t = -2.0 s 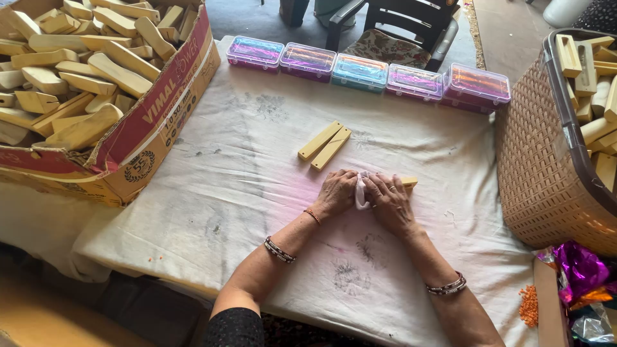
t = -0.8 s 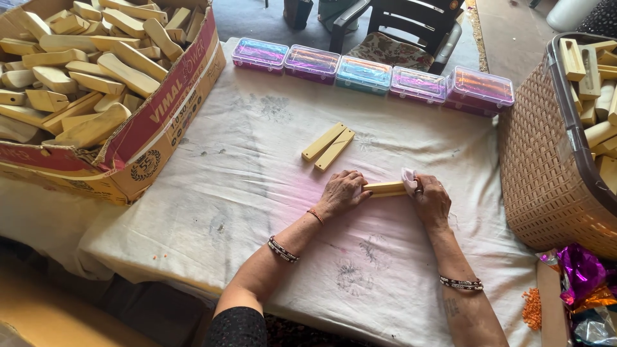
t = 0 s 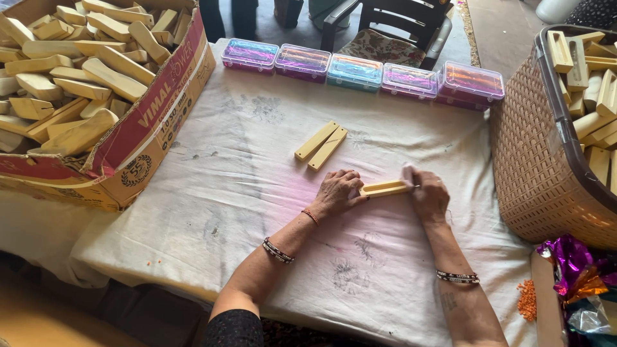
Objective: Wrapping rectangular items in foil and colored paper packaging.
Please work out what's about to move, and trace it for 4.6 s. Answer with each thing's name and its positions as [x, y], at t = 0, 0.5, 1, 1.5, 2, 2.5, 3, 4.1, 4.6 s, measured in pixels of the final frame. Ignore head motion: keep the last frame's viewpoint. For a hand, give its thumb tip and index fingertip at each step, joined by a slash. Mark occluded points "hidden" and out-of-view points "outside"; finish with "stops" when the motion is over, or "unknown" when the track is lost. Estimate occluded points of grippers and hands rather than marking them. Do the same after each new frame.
slotted wooden block: [384, 189] [373, 188] [374, 187] [383, 188] [379, 185] [374, 183] [378, 185] [367, 185] [365, 168]
pale pink cloth: [409, 176] [381, 189] [380, 183] [411, 174] [380, 183] [372, 180] [407, 176] [366, 190] [430, 174]
left hand: [367, 198]/[360, 187] [361, 184]/[356, 183] [368, 200]/[360, 181] [367, 199]/[362, 186] [362, 186]/[358, 184] [362, 194]/[359, 180] [366, 192]/[358, 184] [357, 185]/[355, 177] [350, 170]/[336, 157]
right hand: [405, 180]/[409, 172] [387, 187]/[385, 176] [386, 182]/[388, 170] [420, 177]/[419, 169] [386, 187]/[387, 176] [384, 182]/[387, 178] [407, 178]/[413, 169] [363, 201]/[367, 174] [434, 171]/[444, 160]

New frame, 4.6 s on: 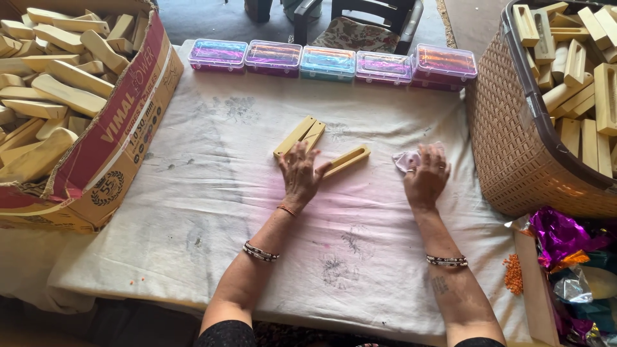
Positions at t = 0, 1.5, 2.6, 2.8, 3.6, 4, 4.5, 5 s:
slotted wooden block: [345, 161] [426, 160] stops
pale pink cloth: [409, 161] [472, 181] [467, 179] stops
pair of wooden blocks: [300, 139] [338, 155] [357, 176] [355, 176] [355, 174] [351, 178] [351, 182] [352, 176]
left hand: [331, 163]/[316, 152] [330, 176]/[327, 157] [338, 186]/[334, 169] [338, 188]/[334, 171] [327, 164]/[325, 170] [344, 184]/[333, 172] [345, 195]/[343, 168] [343, 186]/[342, 165]
right hand: [414, 157]/[422, 146] [423, 165]/[433, 155] [379, 174]/[382, 170] [377, 174]/[380, 169] [387, 169]/[379, 166] [372, 179]/[367, 164] [359, 193]/[363, 169] [360, 188]/[363, 166]

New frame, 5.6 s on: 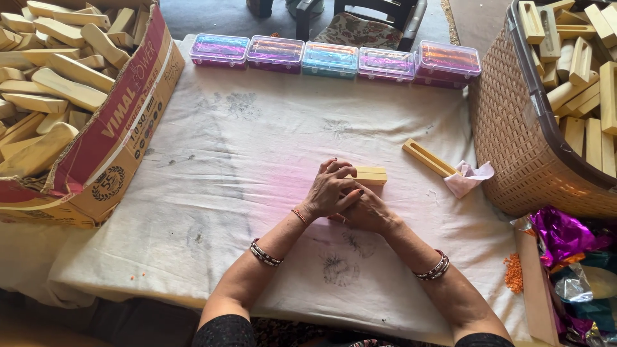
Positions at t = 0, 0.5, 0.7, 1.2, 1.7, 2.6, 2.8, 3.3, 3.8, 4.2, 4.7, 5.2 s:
left hand: [359, 193]/[355, 188] [362, 195]/[358, 184] [356, 186]/[358, 168] [346, 175]/[345, 154] [344, 177]/[339, 152] [338, 170]/[336, 153] stops
right hand: [333, 216]/[333, 201] [343, 202]/[336, 191] [348, 191]/[346, 181] [366, 177]/[369, 157] [366, 174]/[373, 157] [390, 240]/[388, 224] outside/[402, 346] outside outside outside outside/[411, 334] [610, 282]/[614, 268]

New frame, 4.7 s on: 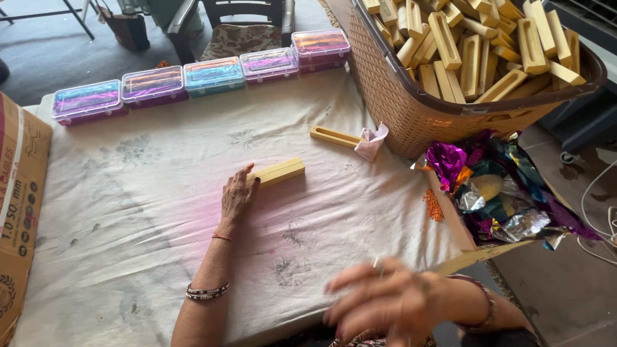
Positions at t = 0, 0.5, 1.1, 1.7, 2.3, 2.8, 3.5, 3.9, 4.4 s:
blue and silver foil sheet: hidden hidden hidden [480, 183] [483, 181] [463, 168] [432, 152] [251, 180] [220, 204]
smooth oval stone: [486, 188] [486, 188] [502, 182] [518, 172] [523, 167] [519, 171] [485, 180] [486, 184] [482, 200]
left hand: [258, 179]/[252, 164] [258, 180]/[251, 164] [398, 187]/[403, 169] [476, 186]/[471, 176] [473, 186]/[468, 183] [439, 155]/[450, 158] [373, 138]/[387, 136] [268, 160]/[280, 151] [214, 176]/[227, 167]
right hand: outside/[345, 325] [499, 194]/[498, 182] [484, 209]/[475, 171] [491, 186]/[504, 166] [511, 174]/[516, 163] [509, 174]/[520, 163] [476, 197]/[486, 168] [482, 204]/[488, 174] [362, 181]/[366, 165]

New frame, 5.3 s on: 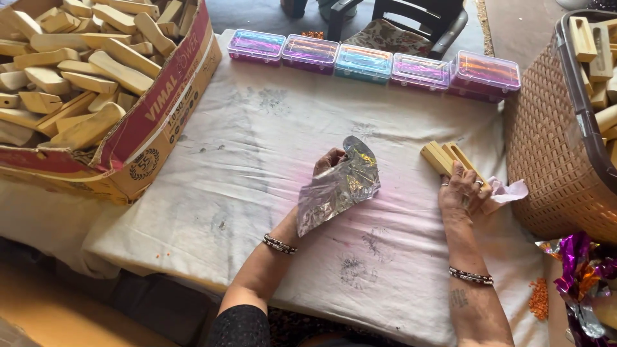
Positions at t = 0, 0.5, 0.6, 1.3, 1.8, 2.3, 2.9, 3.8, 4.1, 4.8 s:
pair of wooden blocks: [447, 166] [445, 166] [445, 166] [445, 166] [445, 166] [445, 166] [445, 166] [447, 162] [448, 161] [418, 168]
blue and silver foil sheet: [339, 185] [359, 175] [362, 176] [366, 153] [375, 157] [370, 161] [369, 166] [368, 180] [368, 178] [374, 159]
left hand: [347, 156]/[352, 154] [347, 157]/[352, 153] [353, 159]/[359, 154] [316, 144]/[300, 121] [369, 193]/[364, 186] [368, 178]/[368, 162] [365, 209]/[370, 188] [382, 211]/[378, 173] [396, 190]/[387, 162] [381, 180]/[365, 140]
right hand: [442, 178]/[456, 161] [382, 183]/[389, 170] [376, 186]/[383, 169] [386, 185]/[384, 169] [399, 183]/[389, 179] [374, 206]/[377, 180] [419, 168]/[429, 156] [437, 170]/[457, 161] [437, 169]/[455, 160] [410, 177]/[423, 164]

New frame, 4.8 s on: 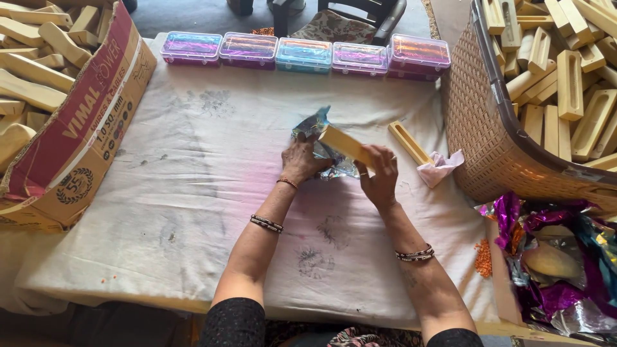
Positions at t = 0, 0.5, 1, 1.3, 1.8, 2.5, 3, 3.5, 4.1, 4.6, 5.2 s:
pair of wooden blocks: [349, 147] [363, 146] [371, 135] [340, 153] [329, 169] [324, 172] [327, 169] [320, 170] stops
blue and silver foil sheet: [324, 147] [321, 159] [327, 153] [327, 160] [326, 158] [321, 156] [330, 155] [323, 161] stops
left hand: [333, 167]/[314, 129] [327, 165]/[319, 150] [347, 171]/[331, 137] [344, 165]/[331, 140] [303, 135]/[310, 134] [314, 170]/[312, 157] [317, 184]/[321, 166] [314, 170]/[315, 159] [307, 162]/[306, 160] [322, 177]/[321, 164] [321, 177]/[318, 162]
right hand: [355, 160]/[364, 146] [372, 158]/[379, 145] [373, 152]/[385, 139] [348, 164]/[355, 149] [346, 181]/[340, 158] [338, 182]/[335, 160] [341, 178]/[339, 160] [344, 178]/[345, 162] [353, 166]/[349, 164] [350, 163]/[350, 162] [361, 162]/[360, 164]

